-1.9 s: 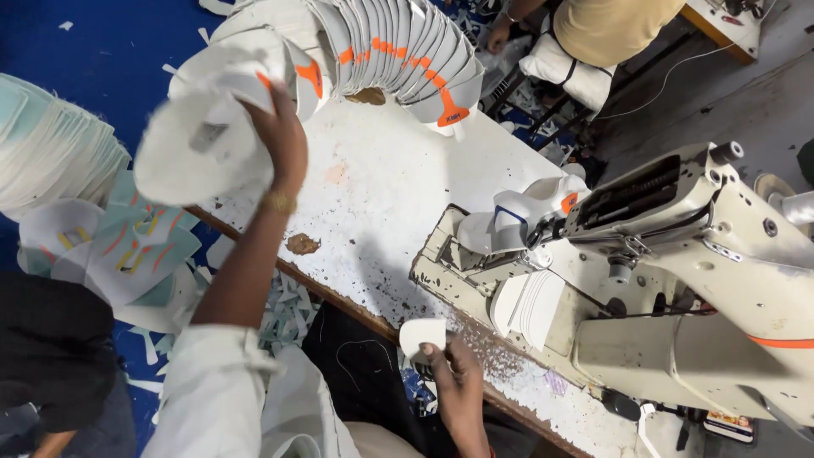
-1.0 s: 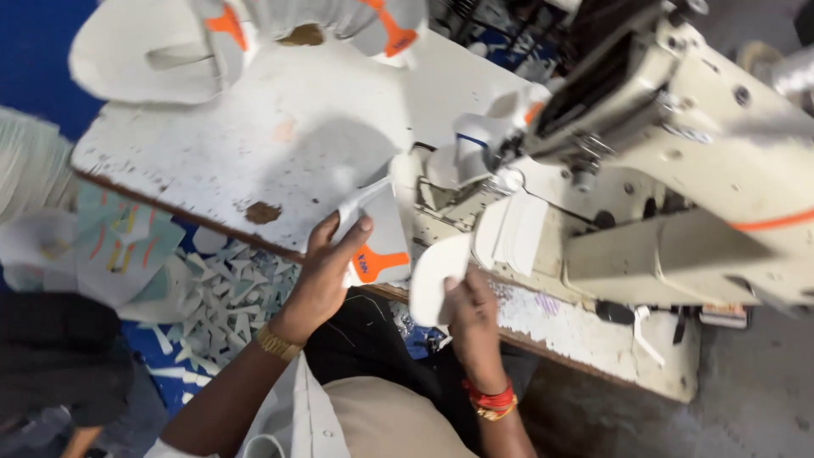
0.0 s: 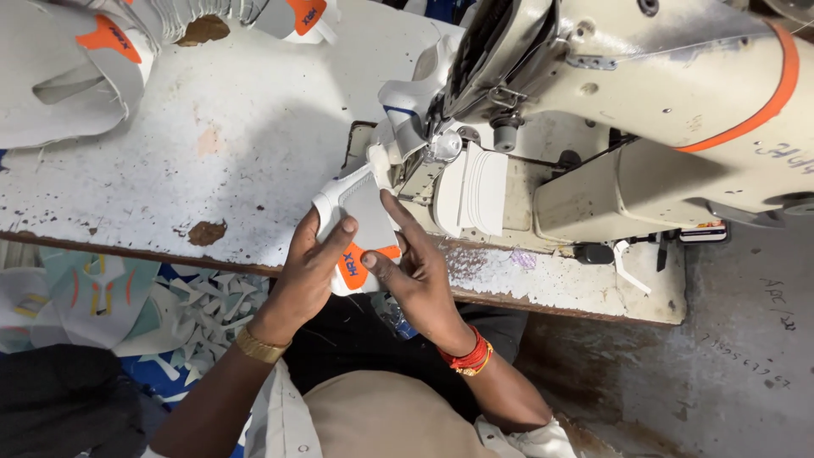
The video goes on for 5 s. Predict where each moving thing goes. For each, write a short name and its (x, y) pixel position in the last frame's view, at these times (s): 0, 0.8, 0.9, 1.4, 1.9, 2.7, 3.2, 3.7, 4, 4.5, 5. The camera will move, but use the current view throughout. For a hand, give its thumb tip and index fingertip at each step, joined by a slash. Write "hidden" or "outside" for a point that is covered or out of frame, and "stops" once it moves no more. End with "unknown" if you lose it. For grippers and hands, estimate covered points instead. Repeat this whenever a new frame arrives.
grey shoe upper with orange heel tab: (413, 102) (413, 102) (413, 102) (413, 102) (483, 33) hidden hidden hidden hidden hidden hidden
grey shoe upper with orange heel tab: (360, 232) (412, 172) (405, 169) (409, 150) (407, 143) (397, 179) (400, 163) (394, 122) (403, 116) (423, 98) (414, 103)
left hand: (349, 220)/(361, 191) (429, 138)/(433, 123) (425, 140)/(429, 123) (423, 114)/(434, 99) (418, 113)/(420, 105) (411, 214)/(389, 145) (397, 195)/(391, 144) (406, 124)/(392, 79) (420, 100)/(388, 34) (444, 83)/(435, 2) (78, 68)/(35, 64)
right hand: (366, 262)/(387, 196) (417, 204)/(446, 157) (408, 203)/(441, 158) (457, 175)/(467, 163) (541, 93)/(530, 90) (413, 253)/(421, 236) (401, 241)/(409, 228) (416, 175)/(420, 167) (425, 170)/(427, 171) (485, 196)/(508, 185) (496, 227)/(494, 212)

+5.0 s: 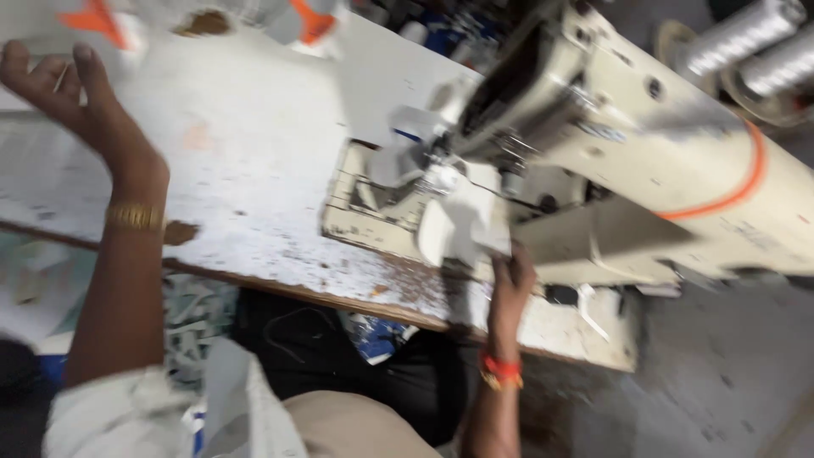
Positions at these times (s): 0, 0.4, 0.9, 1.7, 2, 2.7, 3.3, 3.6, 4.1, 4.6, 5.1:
grey shoe upper with orange heel tab: (417, 140) (417, 140) (417, 140) (417, 140) (417, 140) (417, 140) (417, 140) (417, 140) (501, 187) (505, 66) hidden
grey shoe upper with orange heel tab: (70, 45) (22, 58) (350, 216) (356, 261) (365, 250) (392, 244) (433, 198) (425, 186) (419, 175) (414, 187) (421, 204)
white half-round heel stiffener: (486, 223) (494, 260) (321, 304) (400, 237) (397, 198) hidden hidden hidden hidden hidden hidden
left hand: (113, 53)/(69, 42) (122, 33)/(106, 23) (297, 282)/(310, 267) (339, 261)/(347, 228) (353, 236)/(360, 208) (395, 205)/(405, 197) (446, 171)/(446, 151) (444, 164)/(452, 151) (442, 150)/(450, 140) (437, 163)/(441, 155) (413, 222)/(387, 160)
right hand: (497, 261)/(496, 246) (502, 288)/(493, 267) (343, 301)/(338, 289) (409, 257)/(427, 213) (399, 266)/(405, 219) (403, 290)/(425, 236) (437, 243)/(464, 200) (423, 233)/(457, 198) (538, 175)/(548, 164) (567, 133)/(551, 128) (424, 266)/(433, 249)

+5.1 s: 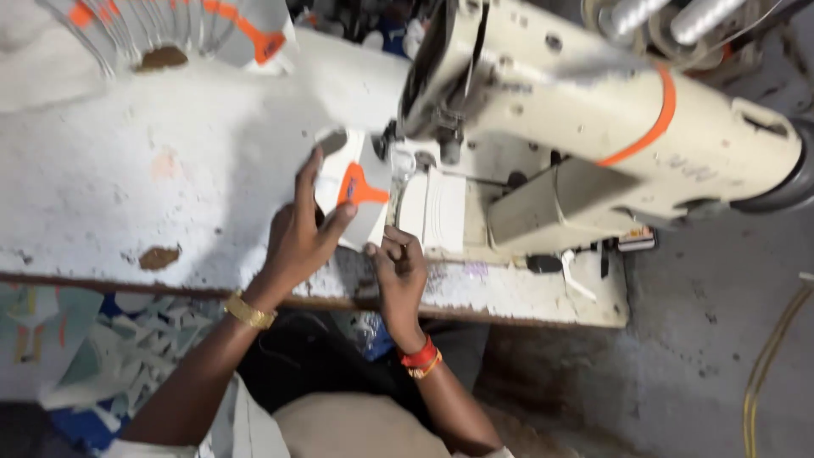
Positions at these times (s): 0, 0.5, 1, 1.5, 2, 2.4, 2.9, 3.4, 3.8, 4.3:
grey shoe upper with orange heel tab: (356, 188) (348, 184) (342, 148) (345, 131) (365, 129) stops
grey shoe upper with orange heel tab: (45, 57) (45, 57) (45, 57) (45, 57) (45, 57) (45, 57) outside (8, 121) (196, 193) (229, 266)
white half-round heel stiffener: hidden hidden hidden hidden (445, 195) (452, 211) (486, 221) (422, 237) (322, 294) (303, 304)
left hand: (350, 206)/(315, 152) (357, 220)/(345, 161) (353, 165)/(334, 113) (358, 120)/(326, 67) (391, 103)/(375, 32) (193, 107)/(144, 80) (66, 32)/outside (96, 54)/(55, 41) (268, 230)/(255, 218) (225, 295)/(239, 271)
right hand: (374, 249)/(381, 232) (357, 264)/(366, 247) (357, 213)/(366, 197) (366, 184)/(372, 179) (440, 203)/(459, 191) (457, 215)/(471, 200) (496, 249)/(482, 242) (422, 262)/(426, 247) (343, 293)/(335, 286) (311, 303)/(308, 302)

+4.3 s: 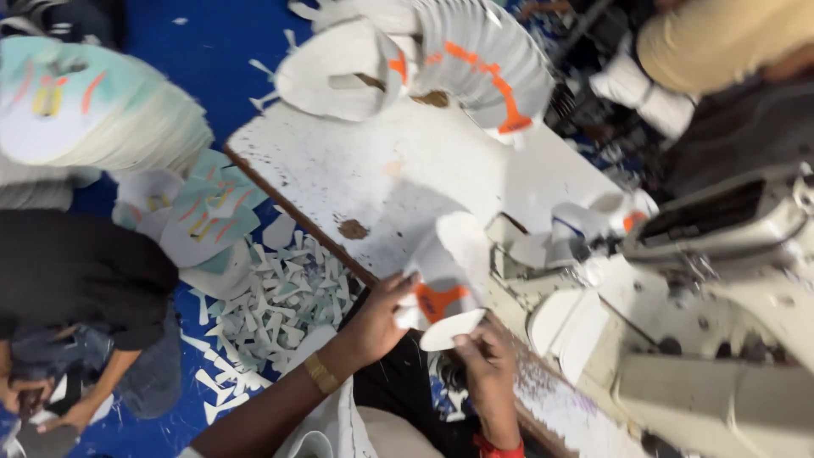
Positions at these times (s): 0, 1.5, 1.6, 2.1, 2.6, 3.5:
grey shoe upper with orange heel tab: (585, 232) (585, 232) (585, 232) (585, 232) (585, 232) (644, 207)
grey shoe upper with orange heel tab: (443, 270) (544, 305) (555, 301) (595, 288) (581, 264) (576, 255)
left hand: (413, 286)/(430, 274) (520, 265)/(529, 262) (535, 271)/(538, 258) (589, 268)/(590, 255) (584, 250)/(592, 247) (589, 247)/(592, 239)
right hand: (458, 335)/(457, 333) (496, 339)/(531, 301) (508, 344)/(542, 308) (552, 324)/(588, 298) (545, 300)/(587, 283) (633, 258)/(648, 249)

